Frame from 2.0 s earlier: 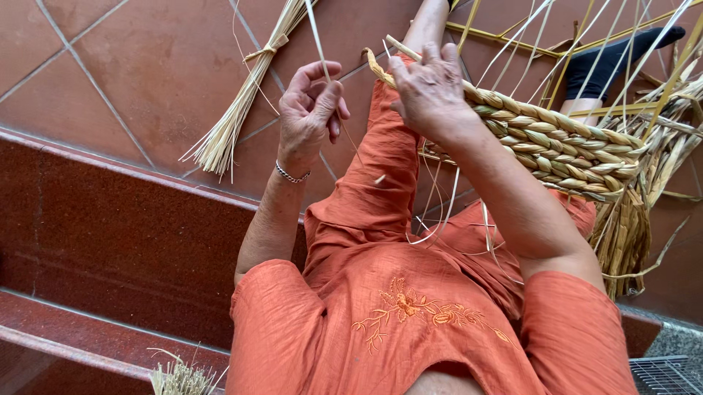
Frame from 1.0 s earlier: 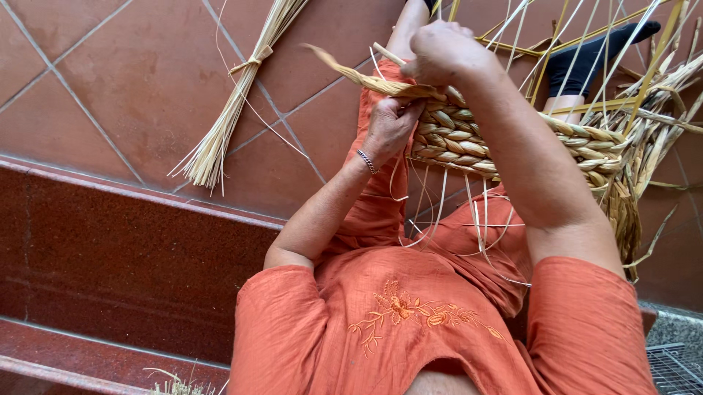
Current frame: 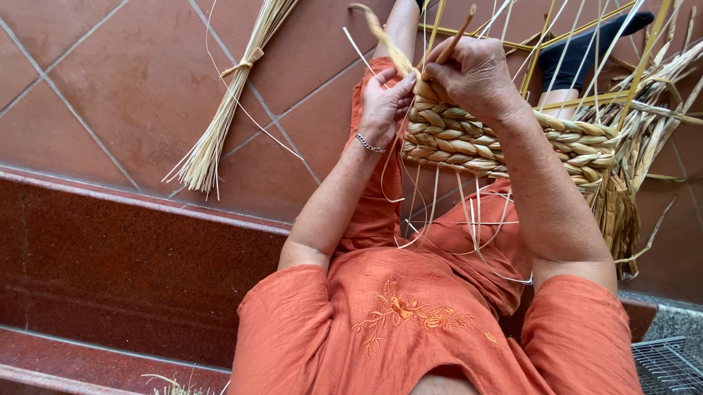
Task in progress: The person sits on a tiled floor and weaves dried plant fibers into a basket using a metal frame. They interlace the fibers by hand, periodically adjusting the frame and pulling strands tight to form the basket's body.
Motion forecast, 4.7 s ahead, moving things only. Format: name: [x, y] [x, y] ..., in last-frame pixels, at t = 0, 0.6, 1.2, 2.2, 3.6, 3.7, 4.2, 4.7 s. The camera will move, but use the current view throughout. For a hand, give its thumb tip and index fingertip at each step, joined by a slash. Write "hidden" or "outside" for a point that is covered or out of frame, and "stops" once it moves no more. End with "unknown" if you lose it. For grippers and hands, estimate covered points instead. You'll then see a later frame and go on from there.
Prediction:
partly woven basket on yellow metal frame: [511, 129] [508, 132] [507, 132] [491, 141] [486, 134] stops
thick dried fiber strand: hidden hidden hidden hidden [555, 41] [532, 45] [526, 49] [513, 49]
left hand: [407, 78]/[398, 72] [426, 92]/[419, 67] [417, 89]/[424, 84] [369, 93]/[370, 90] [389, 80]/[400, 83] [390, 78]/[402, 84] [401, 87]/[402, 90] [361, 75]/[365, 75]
right hand: [429, 66]/[430, 59] [440, 92]/[436, 71] [444, 62]/[442, 58] unknown

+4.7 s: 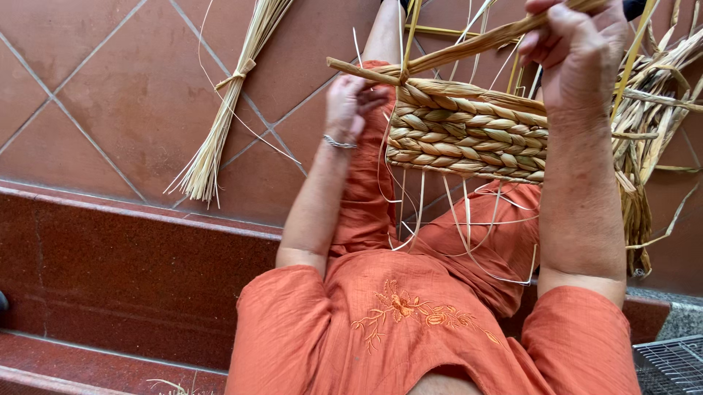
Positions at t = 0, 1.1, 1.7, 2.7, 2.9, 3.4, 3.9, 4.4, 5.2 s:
partly woven basket on yellow metal frame: [487, 121] [488, 124] [496, 131] [501, 129] [503, 130] [501, 133] [496, 133] [497, 136] [503, 138]
thick dried fiber strand: [505, 35] [282, 77] [562, 33] [519, 41] [542, 17] [460, 21] [549, 34] [546, 123] [585, 77]
left hand: [361, 74]/[365, 75] [171, 71]/[180, 73] [452, 44]/[460, 26] [418, 55]/[403, 45] [439, 64]/[435, 57] [429, 75]/[424, 70] [427, 86]/[421, 81] [431, 64]/[420, 52] [430, 96]/[457, 78]
right hand: [553, 8]/outside [414, 88]/[418, 83] [427, 74]/[427, 74] [445, 65]/[459, 55] [457, 55]/[476, 41] [464, 67]/[448, 42] [443, 76]/[467, 78] [449, 109]/[473, 117] [499, 80]/[513, 82]

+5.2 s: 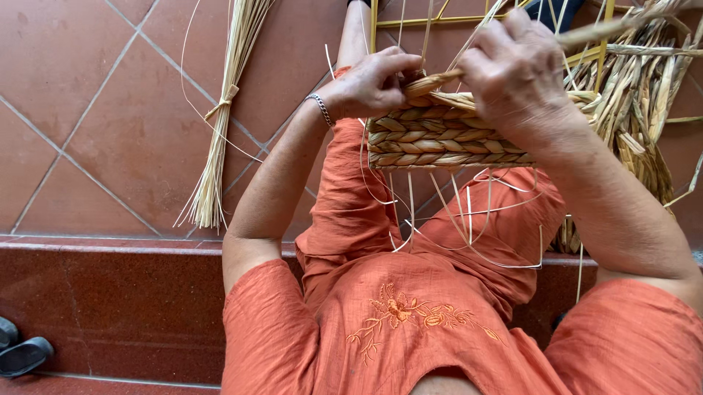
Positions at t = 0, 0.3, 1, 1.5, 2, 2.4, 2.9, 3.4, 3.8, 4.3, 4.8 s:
thick dried fiber strand: [538, 46] [506, 31] [539, 47] [546, 90] [529, 120] hidden hidden hidden hidden hidden hidden
left hand: [399, 92]/[422, 70] [417, 112]/[413, 91] [408, 88]/[416, 49] [423, 81]/[416, 75] [419, 64]/[409, 59] [420, 67]/[429, 58] [417, 96]/[436, 78] [441, 81]/[434, 75] [427, 98]/[421, 96] [428, 62]/[419, 54] [443, 90]/[449, 74]
right hand: [456, 65]/[471, 65] [447, 53]/[464, 54] [435, 71]/[453, 59] [453, 80]/[476, 79] [455, 99]/[477, 107] [455, 134]/[474, 117] [457, 86]/[463, 84] [456, 82]/[457, 82] [438, 80]/[458, 79] [453, 102]/[476, 97] [486, 89]/[503, 81]

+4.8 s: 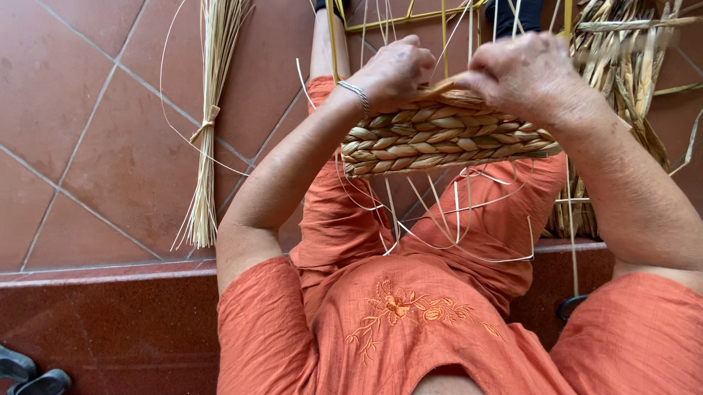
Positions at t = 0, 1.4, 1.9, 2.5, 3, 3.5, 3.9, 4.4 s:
left hand: [422, 87]/[426, 71] [414, 71]/[406, 67] [430, 81]/[439, 49] [425, 67]/[420, 54] [426, 76]/[427, 75] [428, 89]/[451, 59] [438, 80]/[463, 68] [460, 100]/[444, 93]
right hand: [461, 83]/[477, 73] [438, 83]/[462, 79] [472, 98]/[483, 85] [452, 67]/[450, 55] [466, 70]/[475, 67] [496, 123]/[493, 127] [512, 47]/[518, 43] [502, 67]/[524, 67]

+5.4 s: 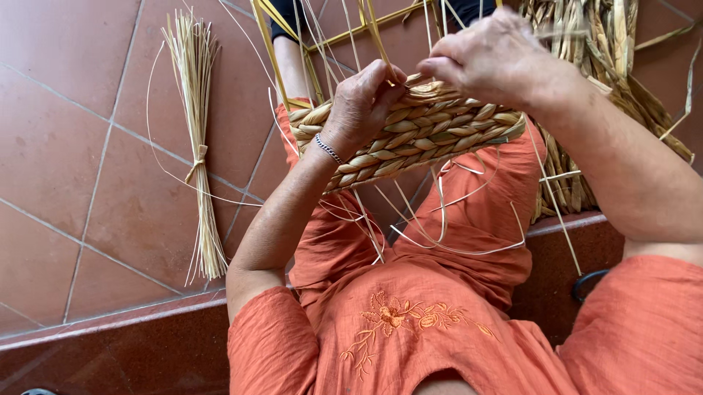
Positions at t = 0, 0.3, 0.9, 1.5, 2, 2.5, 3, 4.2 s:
partly woven basket on yellow metal frame: [409, 118] [399, 120] [406, 116] [368, 61] [375, 105] [380, 136] stops
thick dried fiber strand: hidden hidden hidden hidden hidden hidden [560, 147] [467, 139]
left hand: [401, 87]/[397, 79] [401, 78]/[392, 74] [289, 110]/[287, 99] [237, 39]/[260, 50] [270, 100]/[292, 101] [282, 117]/[279, 108] [342, 132]/[343, 132] [405, 134]/[401, 111]
right hand: [431, 63]/[446, 52] [422, 87]/[455, 78] [476, 82]/[502, 80] [474, 30]/[489, 39] [458, 86]/[475, 94] [481, 108]/[489, 111] [543, 127]/[549, 125] [455, 138]/[459, 137]

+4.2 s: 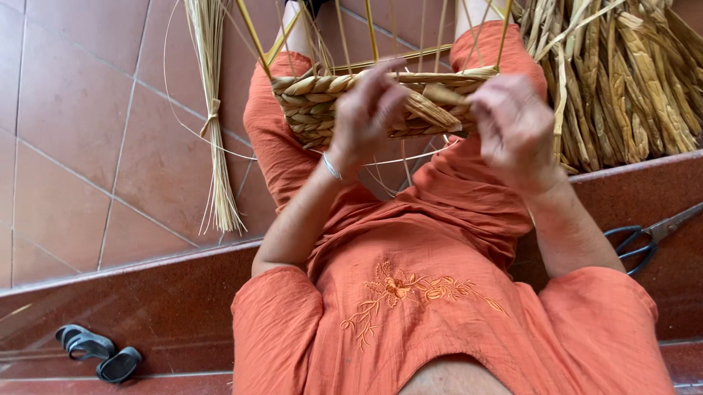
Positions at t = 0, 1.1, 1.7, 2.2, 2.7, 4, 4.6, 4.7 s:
partly woven basket on yellow metal frame: [384, 93] [387, 92] [390, 92] [389, 89] [388, 93] [381, 79] [392, 89] [386, 89]
thick dried fiber strand: [483, 101] [530, 109] [529, 105] [540, 113] [541, 127] [556, 195] [545, 178] [532, 172]
thick dried fiber strand: hidden hidden hidden hidden hidden [654, 100] [545, 95] [523, 84]
left hand: [410, 94]/[406, 66] [403, 62]/[409, 29] [403, 64]/[395, 50] [429, 69]/[420, 60] [426, 70]/[417, 64] [402, 74]/[402, 62] [411, 73]/[409, 66] [411, 75]/[406, 69]
right hand: [469, 100]/[474, 97] [439, 118]/[456, 102] [435, 67]/[437, 17] [443, 53]/[446, 43] [441, 70]/[470, 75] [648, 105]/[643, 104] [542, 95]/[553, 86] [516, 82]/[515, 70]

